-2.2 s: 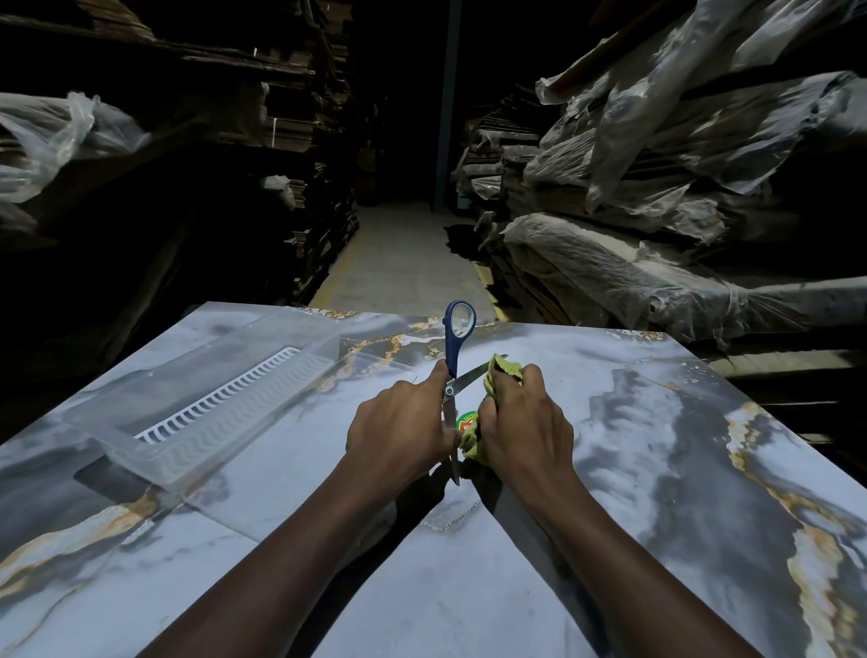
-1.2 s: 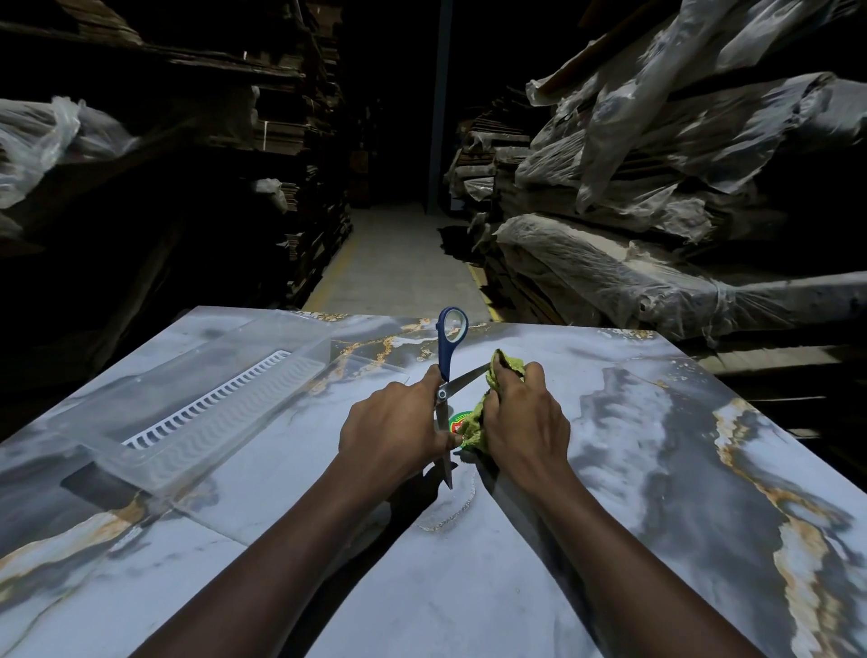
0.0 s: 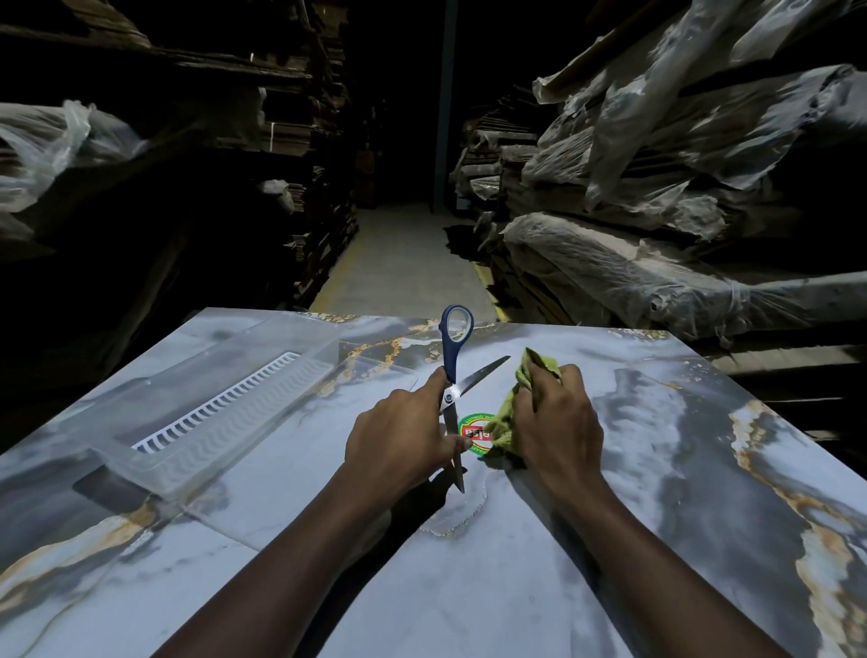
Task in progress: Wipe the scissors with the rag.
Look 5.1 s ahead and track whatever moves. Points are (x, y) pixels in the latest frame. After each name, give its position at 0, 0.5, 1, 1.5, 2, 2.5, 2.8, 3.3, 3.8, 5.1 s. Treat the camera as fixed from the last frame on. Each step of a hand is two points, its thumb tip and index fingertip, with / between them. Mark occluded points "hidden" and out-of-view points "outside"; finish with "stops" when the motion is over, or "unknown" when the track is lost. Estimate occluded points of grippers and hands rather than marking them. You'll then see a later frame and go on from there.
green rag: (519, 397) (509, 404) (477, 425) (488, 411) (500, 414) (482, 419) (490, 420) (524, 406) (520, 418) (527, 435)
left hand: (472, 429)/(456, 364) (471, 429)/(455, 366) (462, 421)/(458, 357) (465, 423)/(455, 360) (471, 424)/(461, 360) (466, 415)/(443, 364) (469, 422)/(439, 377) (467, 413)/(428, 400) (459, 416)/(430, 386) (454, 416)/(430, 384)
right hand: (528, 384)/(529, 368) (508, 395)/(501, 372) (477, 412)/(463, 389) (496, 396)/(483, 373) (502, 398)/(490, 377) (482, 400)/(474, 370) (492, 405)/(484, 380) (527, 386)/(519, 363) (520, 390)/(521, 378) (529, 421)/(522, 420)

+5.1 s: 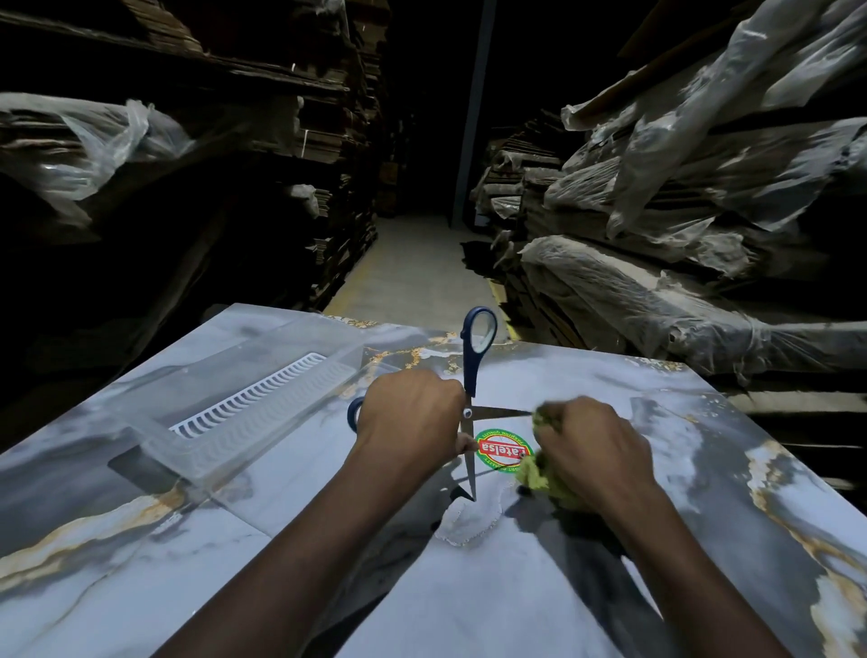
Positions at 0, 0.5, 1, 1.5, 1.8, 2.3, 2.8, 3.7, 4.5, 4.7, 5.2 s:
blue-handled scissors: (469, 411) (466, 411) (464, 410) (452, 407) (450, 404) (450, 411) (445, 410) (454, 412) (457, 388) (459, 390) (463, 403)
green rag: (545, 454) (504, 442) (504, 438) (532, 423) (516, 427) (488, 427) (523, 441) (516, 421) (488, 410) (486, 416) (512, 413)
left hand: (476, 429)/(454, 396) (469, 428)/(448, 400) (471, 430)/(448, 398) (472, 424)/(438, 399) (481, 422)/(429, 418) (470, 427)/(433, 407) (477, 425)/(419, 431) (463, 431)/(432, 442) (459, 408)/(443, 401) (462, 415)/(450, 400) (479, 417)/(452, 414)
right hand: (548, 441)/(541, 440) (509, 411)/(498, 393) (508, 404)/(498, 384) (544, 394)/(535, 374) (535, 412)/(525, 389) (493, 445)/(478, 429) (523, 413)/(511, 389) (534, 407)/(535, 381) (479, 415)/(487, 382) (479, 422)/(474, 387) (518, 421)/(510, 395)

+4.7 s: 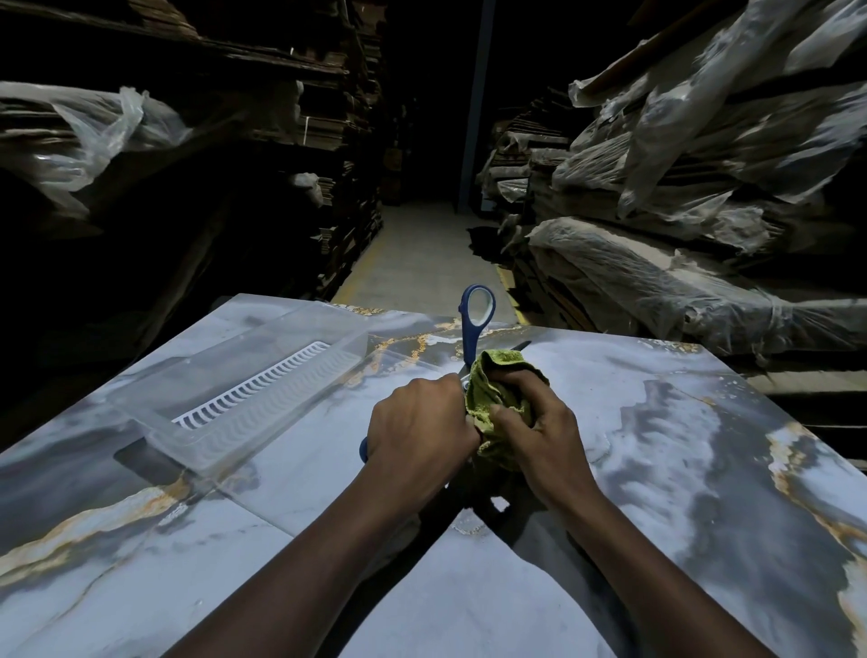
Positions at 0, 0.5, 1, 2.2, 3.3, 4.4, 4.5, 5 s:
blue-handled scissors: (466, 376) (470, 389) (472, 401) (479, 398) (470, 399) (470, 383) (471, 385) (478, 374)
green rag: (494, 402) (522, 398) (535, 396) (547, 396) (531, 389) (579, 397) stops
left hand: (470, 401)/(457, 386) (487, 403)/(459, 401) (483, 414)/(454, 419) (491, 413)/(462, 406) (480, 411)/(450, 411) (456, 415)/(455, 393) (453, 402)/(452, 390) (469, 389)/(459, 388)
right hand: (487, 408)/(481, 372) (528, 406)/(519, 380) (534, 401)/(527, 376) (537, 389)/(541, 385) (531, 392)/(537, 385) (570, 386)/(576, 384) stops

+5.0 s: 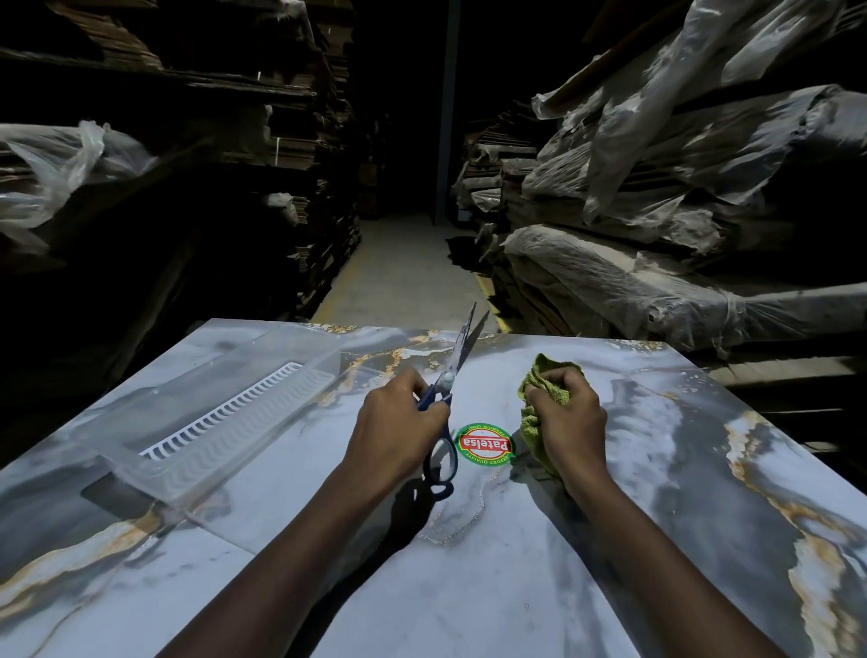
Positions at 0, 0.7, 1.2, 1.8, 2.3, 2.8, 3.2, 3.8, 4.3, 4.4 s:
blue-handled scissors: (444, 385) (450, 412) (461, 425) (459, 441) (458, 438) (464, 448) (468, 449) (462, 450) stops
green rag: (540, 402) (527, 397) (501, 409) (500, 408) (491, 420) (489, 430) (491, 429) (520, 413) (534, 408) (533, 401)
left hand: (436, 400)/(427, 400) (479, 436)/(421, 444) (470, 440)/(456, 448) (486, 462)/(448, 472) (489, 455)/(431, 458) (484, 450)/(435, 469) (437, 468)/(422, 470) (488, 458)/(422, 467) stops
right hand: (533, 389)/(538, 386) (516, 391)/(523, 386) (488, 413)/(492, 405) (490, 409)/(494, 400) (481, 426)/(481, 414) (474, 435)/(474, 425) (475, 423)/(481, 420) (515, 413)/(517, 401) (528, 400)/(530, 394) (515, 397)/(517, 397)

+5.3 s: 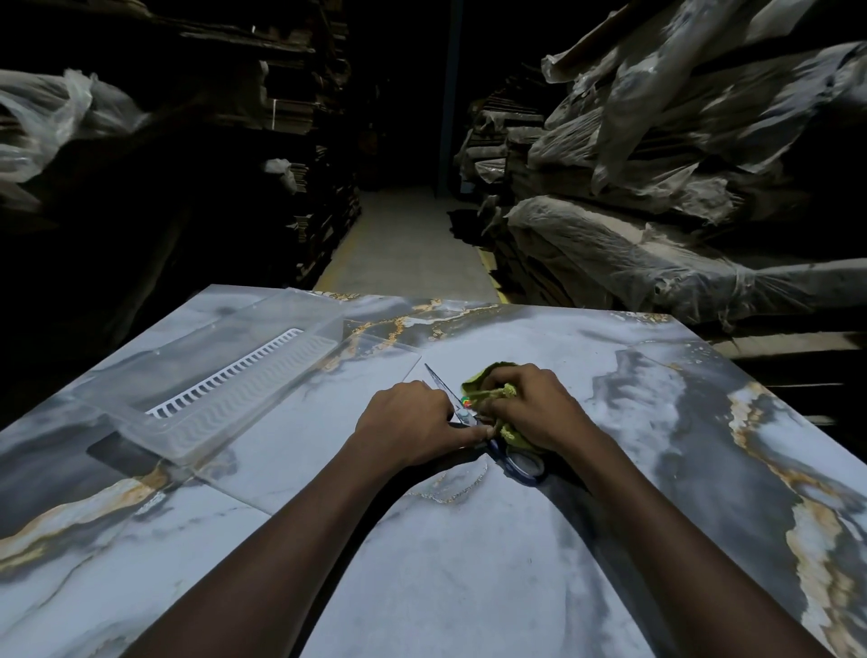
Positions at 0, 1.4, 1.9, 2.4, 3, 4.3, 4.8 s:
blue-handled scissors: (465, 415) (461, 413) (465, 388) (468, 389) stops
green rag: (493, 399) (527, 380) (541, 376) (527, 380) (535, 383) (525, 383) (532, 380)
left hand: (490, 423)/(424, 427) (491, 423)/(421, 428) (498, 406)/(430, 415) (501, 410)/(441, 410) (503, 419)/(430, 424) (507, 413)/(459, 395) (509, 417)/(456, 399)
right hand: (490, 395)/(484, 383) (520, 380)/(520, 369) (545, 343)/(517, 336) (510, 373)/(524, 344) (549, 364)/(527, 367) (527, 364)/(513, 364) (534, 361)/(532, 368)

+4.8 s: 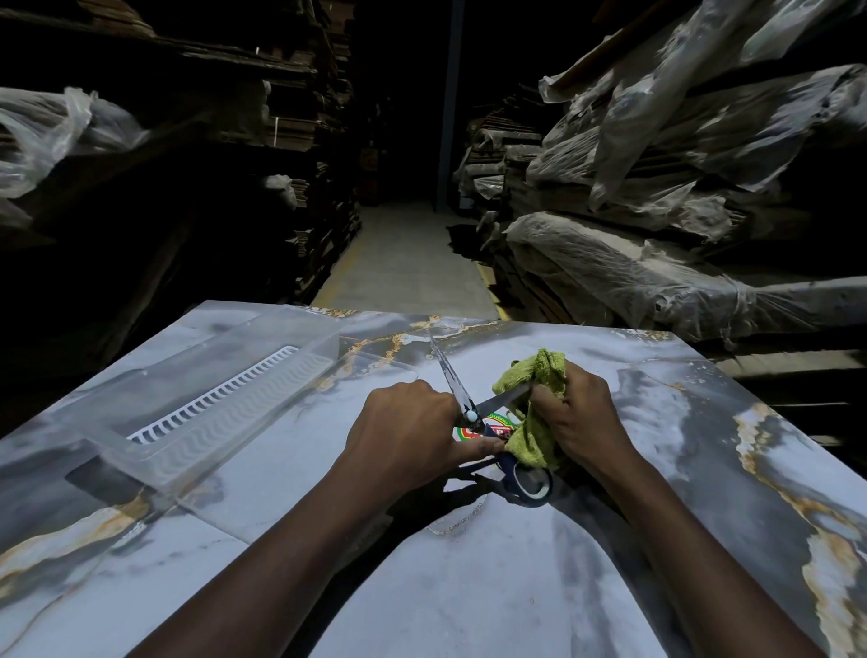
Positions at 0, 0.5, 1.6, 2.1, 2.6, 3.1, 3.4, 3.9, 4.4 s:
green rag: (532, 403) (528, 406) (527, 395) (527, 398) (532, 404) (535, 403) (531, 397) (559, 384) (525, 387)
left hand: (510, 442)/(454, 422) (504, 439)/(451, 425) (499, 437)/(441, 429) (499, 437)/(441, 426) (501, 442)/(441, 435) (504, 442)/(434, 438) (504, 440)/(433, 436) (506, 437)/(427, 437) (506, 431)/(433, 432)
right hand: (535, 383)/(533, 391) (527, 389)/(516, 388) (524, 403)/(507, 389) (518, 394)/(510, 391) (533, 397)/(527, 405) (544, 399)/(532, 395) (540, 401)/(519, 378) (564, 363)/(543, 375) (510, 391)/(498, 372)

